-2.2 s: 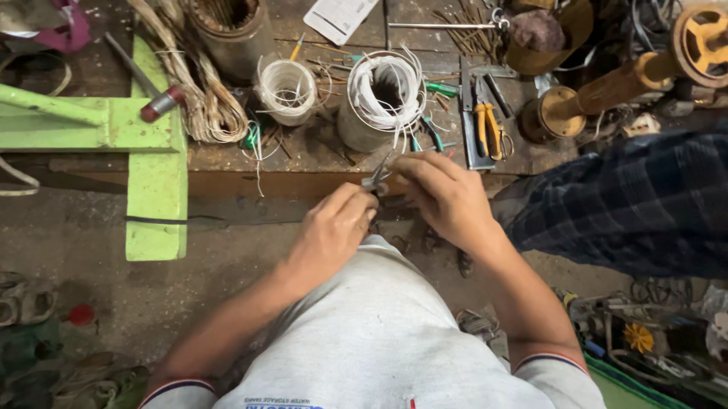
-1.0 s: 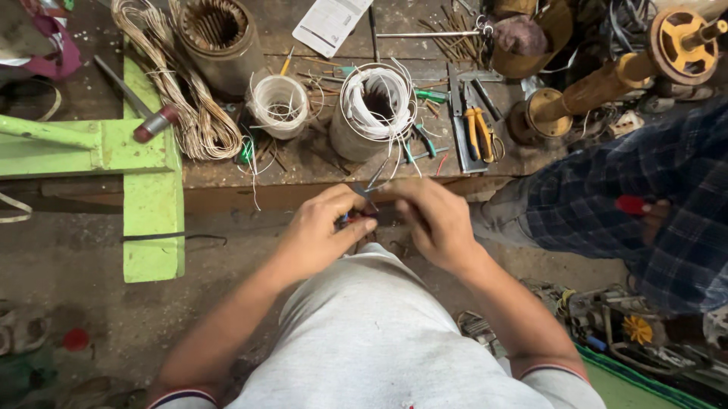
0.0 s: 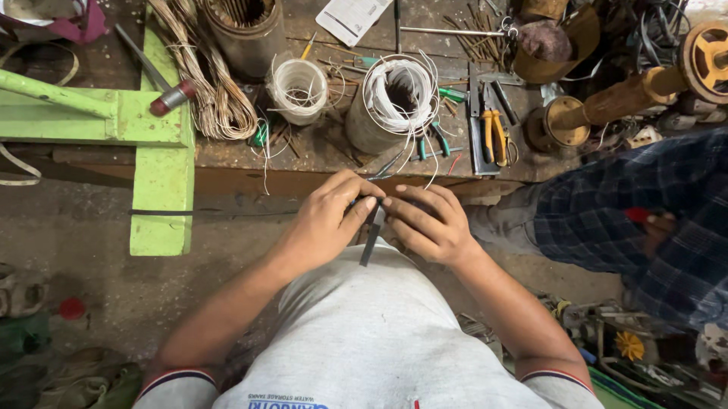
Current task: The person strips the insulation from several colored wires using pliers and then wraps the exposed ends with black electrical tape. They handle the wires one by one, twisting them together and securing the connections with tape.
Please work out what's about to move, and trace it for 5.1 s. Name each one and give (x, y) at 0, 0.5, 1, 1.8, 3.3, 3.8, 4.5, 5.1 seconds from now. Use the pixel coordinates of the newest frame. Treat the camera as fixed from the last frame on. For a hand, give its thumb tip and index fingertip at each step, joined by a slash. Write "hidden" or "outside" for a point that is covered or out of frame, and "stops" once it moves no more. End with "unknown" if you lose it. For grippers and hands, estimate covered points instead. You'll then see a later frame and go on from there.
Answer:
black cable with colored wire ends: (366, 200) (362, 192) (366, 183) (373, 186) (359, 214) (367, 195) (369, 190) (367, 202)
strip of black tape with pale backing: (372, 236) (413, 231) (379, 167) (392, 174) (379, 240) (387, 201) (379, 181) (386, 205)
left hand: (372, 203)/(376, 195) (367, 206)/(377, 193) (381, 209)/(378, 196) (374, 213)/(383, 196) (380, 221)/(379, 204) (371, 207)/(370, 187) (370, 211)/(369, 195) (379, 209)/(371, 194)
right hand: (386, 223)/(393, 220) (400, 209)/(400, 203) (397, 179)/(396, 153) (399, 183)/(404, 171) (403, 222)/(387, 201) (402, 204)/(392, 181) (389, 178)/(384, 163) (398, 193)/(380, 165)

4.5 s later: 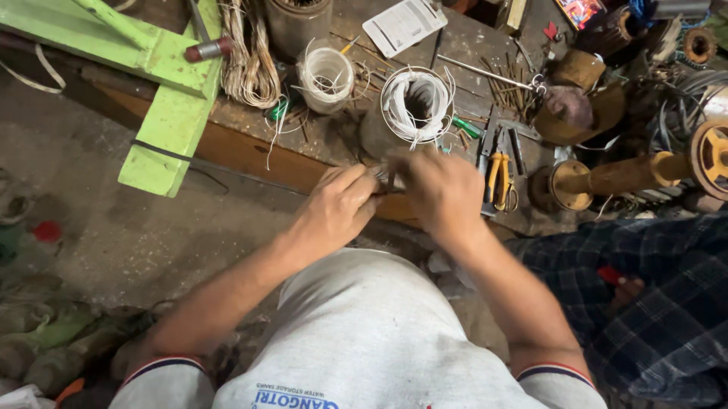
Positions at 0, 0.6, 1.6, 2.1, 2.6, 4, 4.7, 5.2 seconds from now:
black cable with colored wire ends: (375, 182) (371, 191) (371, 195) (383, 176) (368, 197) (373, 192) (366, 199) (380, 185)
strip of black tape with pale backing: (388, 177) (387, 198) (390, 214) (416, 165) (382, 223) (377, 209) (378, 222) (398, 174)
left hand: (370, 202)/(375, 186) (379, 202)/(376, 186) (385, 206)/(383, 189) (377, 205)/(379, 193) (383, 214)/(385, 201) (373, 207)/(378, 196) (374, 210)/(380, 197) (374, 214)/(383, 197)
right hand: (398, 177)/(397, 161) (402, 192)/(395, 158) (406, 189)/(405, 167) (417, 184)/(412, 166) (403, 199)/(409, 180) (387, 208)/(384, 203) (394, 217)/(390, 204) (409, 186)/(405, 167)

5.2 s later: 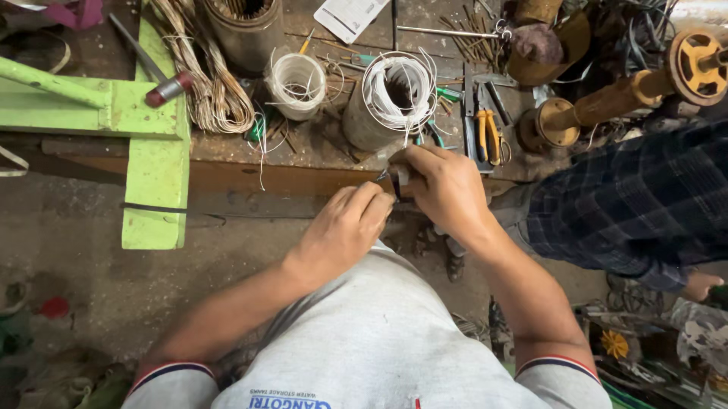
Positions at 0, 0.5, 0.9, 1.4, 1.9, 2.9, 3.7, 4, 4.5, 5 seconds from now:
black cable with colored wire ends: (381, 187) (376, 199) (376, 184) (376, 208) (380, 189) (375, 185) (378, 187) (381, 187) (383, 197) (380, 185)
strip of black tape with pale backing: (395, 170) (391, 221) (399, 176) (392, 229) (389, 171) (395, 182) (404, 184) (398, 168) (419, 226) (404, 171)
right hand: (409, 178)/(399, 162) (406, 218)/(398, 207) (411, 171)/(407, 157) (405, 225)/(402, 210) (400, 175)/(403, 164) (400, 178)/(396, 166) (406, 180)/(402, 166) (403, 167)/(405, 153) (412, 199)/(413, 196) (406, 172)/(408, 164)

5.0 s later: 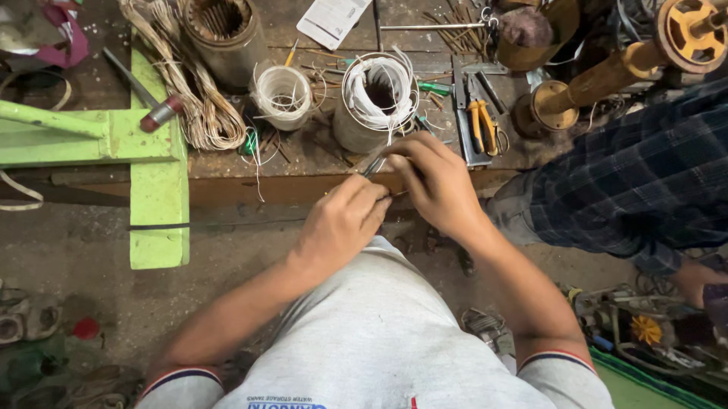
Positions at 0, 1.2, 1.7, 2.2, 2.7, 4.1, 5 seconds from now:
black cable with colored wire ends: (370, 182) (370, 198) (357, 179) (371, 197) (363, 180) (370, 197) (369, 198)
strip of black tape with pale backing: (392, 166) (381, 198) (383, 198) (385, 199) hidden hidden hidden
left hand: (389, 207)/(385, 194) (371, 207)/(371, 195) (381, 206)/(380, 180) (375, 201)/(379, 189) (382, 206)/(382, 190) (379, 201)/(374, 190) (381, 202)/(381, 194)
right hand: (395, 167)/(396, 158) (391, 208)/(384, 190) (394, 173)/(385, 157) (394, 205)/(392, 200) (389, 176)/(389, 163) (399, 199)/(395, 192) (401, 206)/(395, 192)

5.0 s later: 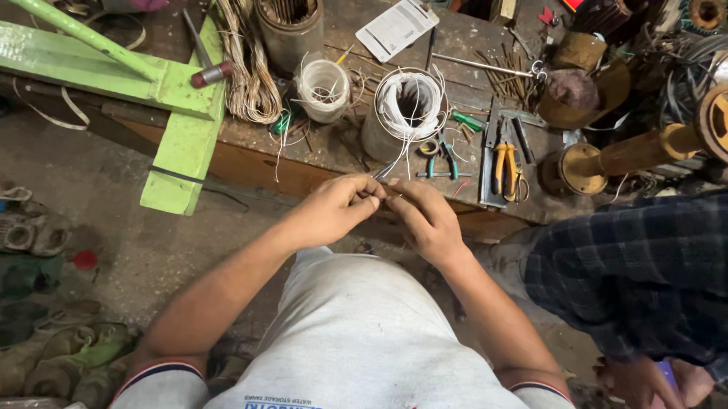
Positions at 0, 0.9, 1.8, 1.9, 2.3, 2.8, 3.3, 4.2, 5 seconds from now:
black cable with colored wire ends: (367, 195) (368, 201) (368, 200) (366, 200) (371, 197) (375, 170) (360, 148) (360, 145) (380, 149)
left hand: (377, 202)/(380, 196) (375, 206)/(377, 193) (378, 212)/(376, 202) (374, 209)/(377, 201) (378, 203)/(378, 194) (382, 178)/(384, 165) (371, 169)/(376, 167) (384, 150)/(379, 142) (398, 144)/(389, 141)
right hand: (395, 212)/(392, 195) (389, 207)/(394, 195) (397, 219)/(394, 198) (395, 219)/(391, 202) (404, 197)/(400, 183) (401, 173)/(400, 153) (387, 160)/(390, 159) (398, 163)/(394, 134) (400, 157)/(404, 148)

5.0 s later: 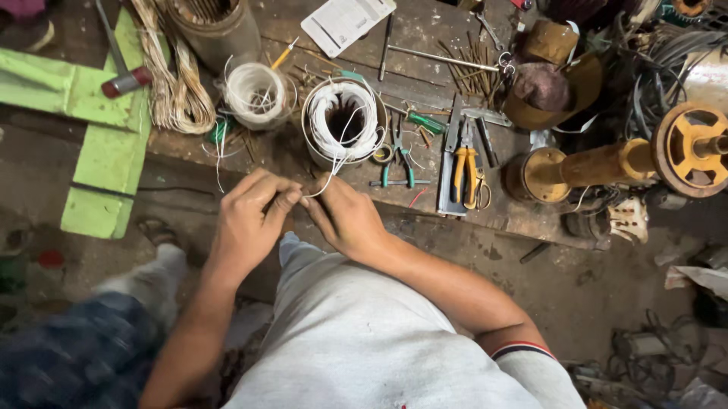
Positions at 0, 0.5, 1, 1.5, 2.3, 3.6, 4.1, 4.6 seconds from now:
black cable with colored wire ends: (280, 195) (278, 205) (241, 228) (234, 202) (245, 200) (212, 205) (218, 214) (217, 214)
roll of black electrical tape: (382, 153) (382, 153) (385, 159) (315, 237) (331, 185) (282, 224) (289, 214) (285, 219)
left hand: (298, 191)/(292, 186) (291, 199)/(285, 200) (255, 235)/(252, 207) (273, 246)/(272, 229) (246, 207)/(250, 193) (214, 208)/(224, 196) (223, 224)/(231, 193) (221, 221)/(233, 203)
right hand: (305, 201)/(310, 191) (364, 255)/(369, 256) (381, 164)/(384, 150) (303, 256)/(311, 247) (321, 207)/(313, 180) (255, 244)/(267, 240) (269, 233)/(278, 234) (264, 239)/(274, 237)

